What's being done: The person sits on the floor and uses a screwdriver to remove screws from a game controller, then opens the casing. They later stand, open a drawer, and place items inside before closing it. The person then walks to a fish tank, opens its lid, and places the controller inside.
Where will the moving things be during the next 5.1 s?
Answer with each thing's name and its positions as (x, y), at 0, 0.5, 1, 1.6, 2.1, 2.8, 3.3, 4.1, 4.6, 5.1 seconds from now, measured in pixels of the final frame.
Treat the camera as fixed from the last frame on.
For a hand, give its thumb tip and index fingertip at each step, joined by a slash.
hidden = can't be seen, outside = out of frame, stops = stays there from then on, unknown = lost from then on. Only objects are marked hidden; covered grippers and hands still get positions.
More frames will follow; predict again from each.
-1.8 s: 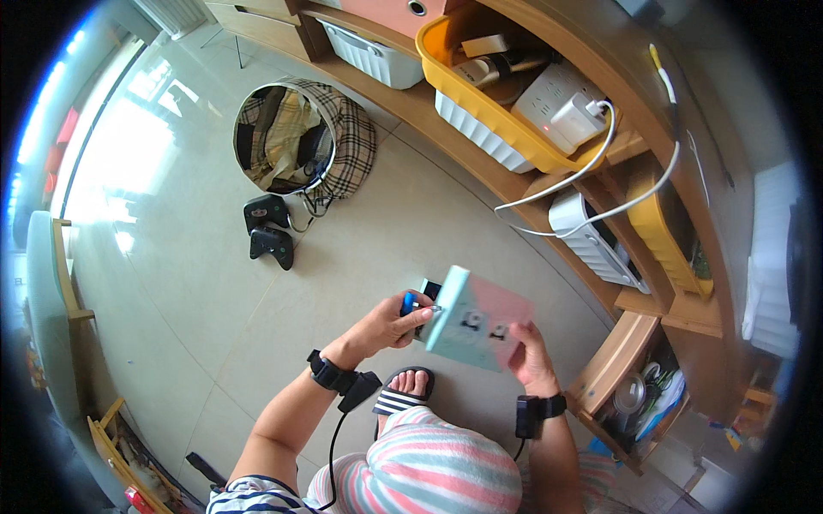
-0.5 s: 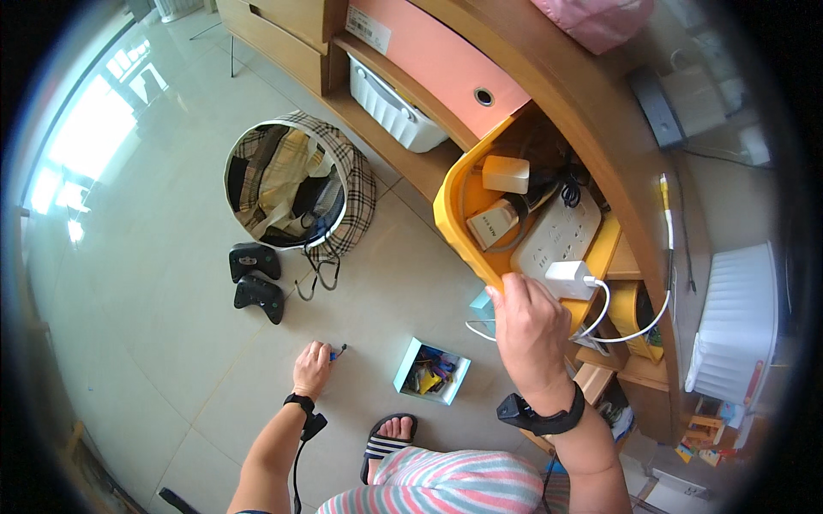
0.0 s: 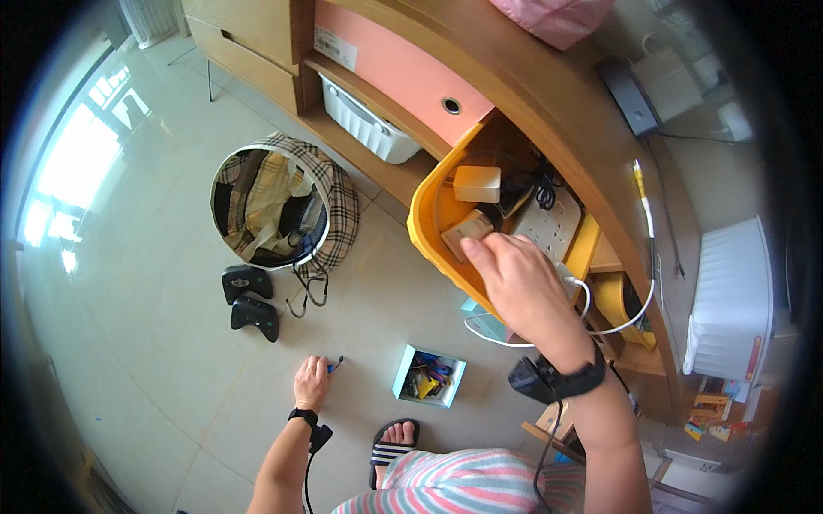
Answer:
pink and teal panda box lid: (481, 317) (481, 317) (481, 317) (481, 317) (480, 306) (491, 354) (421, 379) (424, 380) (592, 439) (604, 390)
teal box of small tools: (428, 377) (428, 377) (428, 377) (428, 377) (428, 377) (432, 379) (439, 392) (456, 399) (600, 446) (606, 398)
small blue screwdriver: (333, 365) (326, 365) (321, 358) (413, 365) hidden hidden hidden hidden hidden hidden
yellow plastic bin with power strip: (495, 216) (495, 216) (513, 215) (521, 238) stops
left hand: (328, 372)/(326, 363) (323, 368)/(319, 360) (321, 363)/(315, 355) (415, 385)/(411, 361) (385, 378)/(388, 351) (398, 382)/(392, 359) (411, 382)/(402, 369) (397, 379)/(390, 369) (528, 414)/(519, 401) (498, 414)/(493, 409)
right hand: (470, 245)/(487, 255) (439, 276)/(476, 259) (493, 274)/(508, 269) (498, 348)/(510, 340) (478, 328)/(511, 299) (477, 378)/(519, 356) (432, 405)/(441, 372) (451, 400)/(464, 366) (634, 450)/(613, 435) (630, 404)/(621, 394)

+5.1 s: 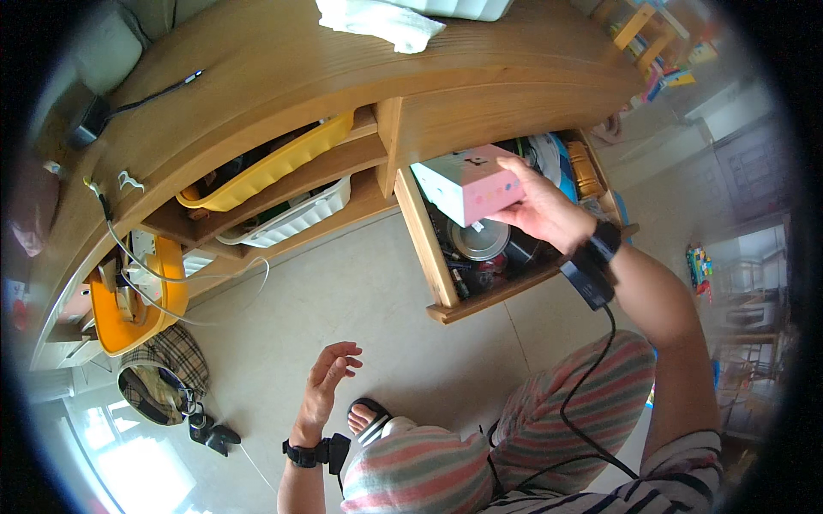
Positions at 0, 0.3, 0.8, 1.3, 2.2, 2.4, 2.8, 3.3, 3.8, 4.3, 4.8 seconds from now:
pink and teal panda box lid: (468, 182) (452, 179) (449, 176) (457, 176) stops
teal box of small tools: (468, 191) (453, 187) (451, 183) (460, 182) (458, 189) (463, 187) hidden hidden hidden hidden hidden
round tin with silver lid: (480, 236) (480, 236) (480, 236) (480, 236) (480, 236) (480, 236) (469, 240) (472, 249) (476, 263) (477, 243) (472, 226)
small clear plastic bag: hidden hidden hidden hidden hidden hidden (552, 212) (552, 212) (552, 212) (552, 214) (536, 207)
left hand: (343, 359)/(354, 349) (383, 362)/(386, 342) (438, 233)/(446, 188) (433, 206)/(434, 160) (429, 208)/(434, 182) (423, 203)/(428, 184) (434, 243)/(442, 229) (472, 244)/(437, 232) (475, 259)/(451, 250) (455, 288)/(486, 249) (470, 308)/(472, 264)
right hand: (506, 159)/(491, 160) (476, 152)/(465, 151) (482, 193)/(480, 192) (486, 189)/(491, 181) (500, 207)/(493, 208) (499, 192)/(499, 192) (461, 223)/(459, 218) (463, 229)/(467, 214) (458, 234)/(469, 215) (546, 199)/(552, 198) (558, 202)/(557, 195)

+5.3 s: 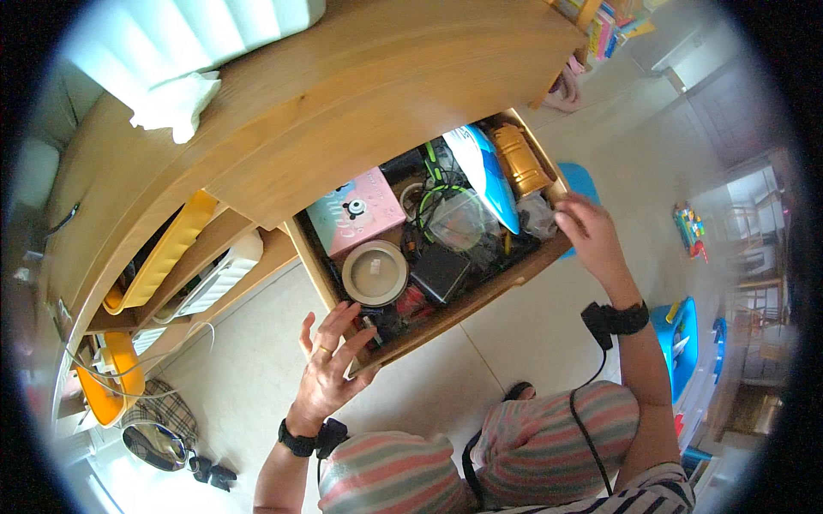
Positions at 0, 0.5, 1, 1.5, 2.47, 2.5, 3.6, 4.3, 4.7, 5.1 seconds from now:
wooden drawer: (427, 238) (426, 229) (368, 186) (344, 188) (344, 188) (344, 188) (344, 188) (344, 188) hidden hidden
pair of black game controllers: (212, 473) (212, 473) (212, 473) (212, 473) (212, 473) (210, 470) outside hidden hidden hidden
crumpled white tissue: (175, 105) (175, 105) (175, 105) (175, 105) (175, 105) (175, 105) (175, 105) (175, 105) (173, 108) (78, 237)
left hand: (381, 372)/(370, 337) (380, 348)/(367, 345) (298, 215)/(284, 228) (147, 413)/(144, 407) (238, 476)/(214, 465) (237, 475)/(212, 465) (251, 499)/(278, 480) unknown
right hand: (559, 224)/(566, 212) (535, 236)/(574, 197) (477, 130)/(515, 111) (341, 263)/(310, 243) (128, 245)/(98, 238) (127, 246)/(98, 239) (561, 453)/(547, 437) unknown

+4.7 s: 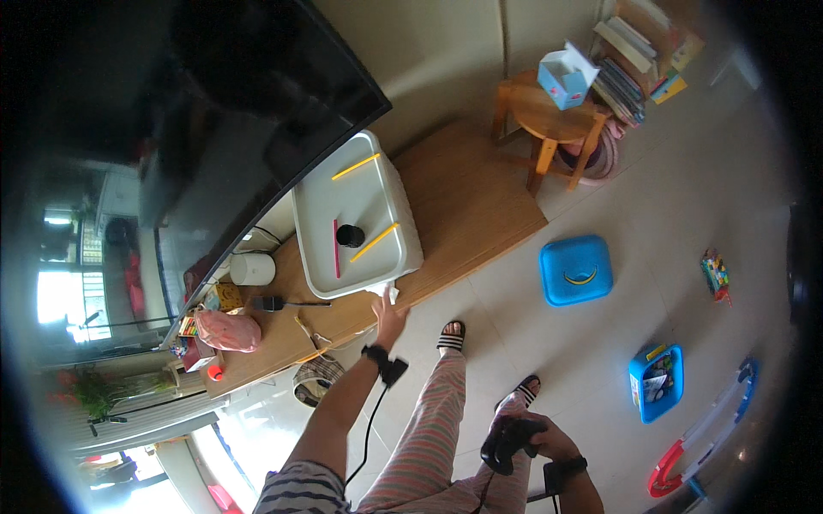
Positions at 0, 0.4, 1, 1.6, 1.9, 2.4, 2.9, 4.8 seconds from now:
pair of black game controllers: (509, 442) (464, 430) (441, 414) (348, 278) (360, 253) (370, 252) (655, 400) (736, 414)
crumpled white tissue: (385, 292) (360, 329) hidden hidden hidden hidden hidden hidden
pink pencil: (336, 248) (336, 248) (313, 239) (349, 197) (339, 197) (323, 198) (582, 344) hidden
small round black cap: (350, 236) (350, 236) (350, 236) (353, 211) (363, 181) (326, 199) (583, 339) hidden
yellow pencil: (356, 166) (356, 166) (356, 166) (356, 166) (346, 179) (329, 200) (587, 348) hidden
left hand: (412, 313)/(392, 294) (372, 330)/(368, 328) (339, 250)/(331, 239) (371, 223)/(356, 209) (376, 200)/(375, 170) (328, 200)/(328, 204) (570, 329)/(561, 345) (709, 316)/(709, 317)
right hand: (532, 440)/(511, 420) (499, 434)/(484, 413) (489, 417)/(475, 391) (374, 309)/(379, 271) (358, 272)/(368, 264) (358, 269)/(364, 257) (636, 400)/(630, 390) (711, 428)/(704, 420)

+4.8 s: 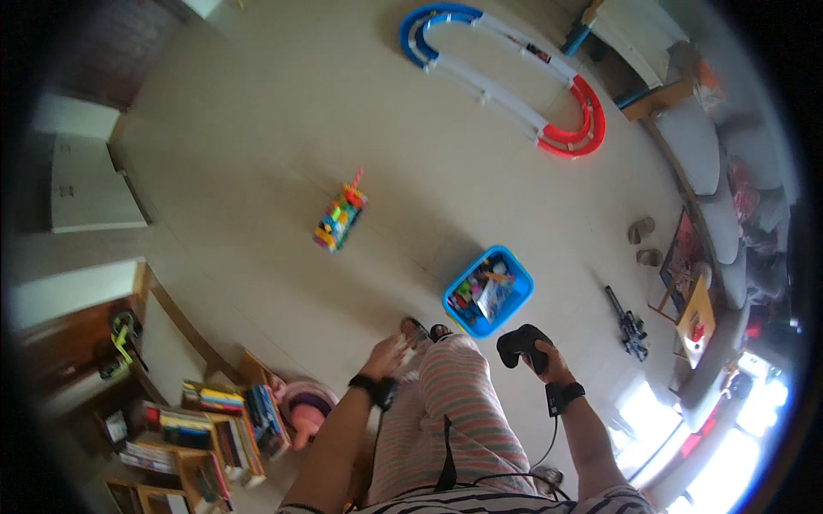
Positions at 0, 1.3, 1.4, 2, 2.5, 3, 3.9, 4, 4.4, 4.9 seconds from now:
pair of black game controllers: (522, 347) outside outside outside outside outside outside outside outside outside
cream children's table: hidden (633, 36) (633, 36) (633, 36) (633, 36) (620, 49) (619, 55) (635, 44) stops
left hand: (406, 351)/(406, 345) (327, 3)/(322, 7) outside outside outside outside outside stops
right hand: (539, 340)/(527, 333) outside outside outside (635, 3)/outside (608, 67)/(605, 68) (612, 75)/(614, 81) (636, 66)/(644, 71) (635, 27)/(641, 34) (629, 23)/(635, 34)

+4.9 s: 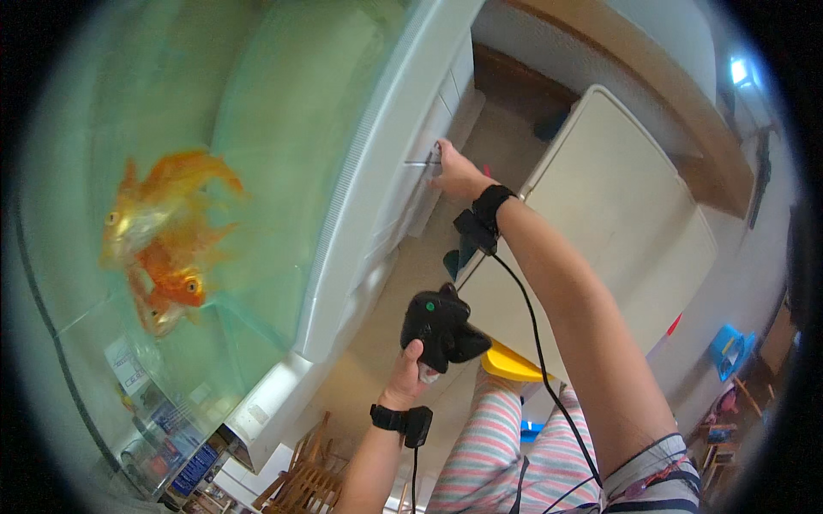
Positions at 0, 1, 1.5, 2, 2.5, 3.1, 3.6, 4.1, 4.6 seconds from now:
pair of black game controllers: (441, 329) (438, 145) (361, 80) (392, 103) (394, 101) (401, 109) hidden hidden hidden
crumpled white tissue: (428, 374) (437, 202) (361, 112) (414, 129) (386, 123) (377, 108) (370, 97) (367, 100) (386, 109)
white cabinet door: (447, 109) (495, 101) (487, 99) (481, 95) (482, 97) (479, 98) (471, 99) (463, 103) (459, 112)
left hand: (414, 342)/(434, 331) (412, 149)/(425, 153) (329, 88)/(337, 87) (420, 106)/(366, 97) (418, 108)/(364, 94) (415, 116)/(376, 104) (379, 93)/(360, 82) (361, 79)/(343, 74) (374, 79)/(365, 71)
right hand: (427, 181)/(438, 149) (519, 161)/(532, 139) (517, 162)/(533, 151) (524, 158)/(536, 149) (534, 151)/(540, 143) (534, 153)/(542, 143) (530, 155)/(542, 146) (531, 156)/(539, 148) (536, 158)/(536, 148)

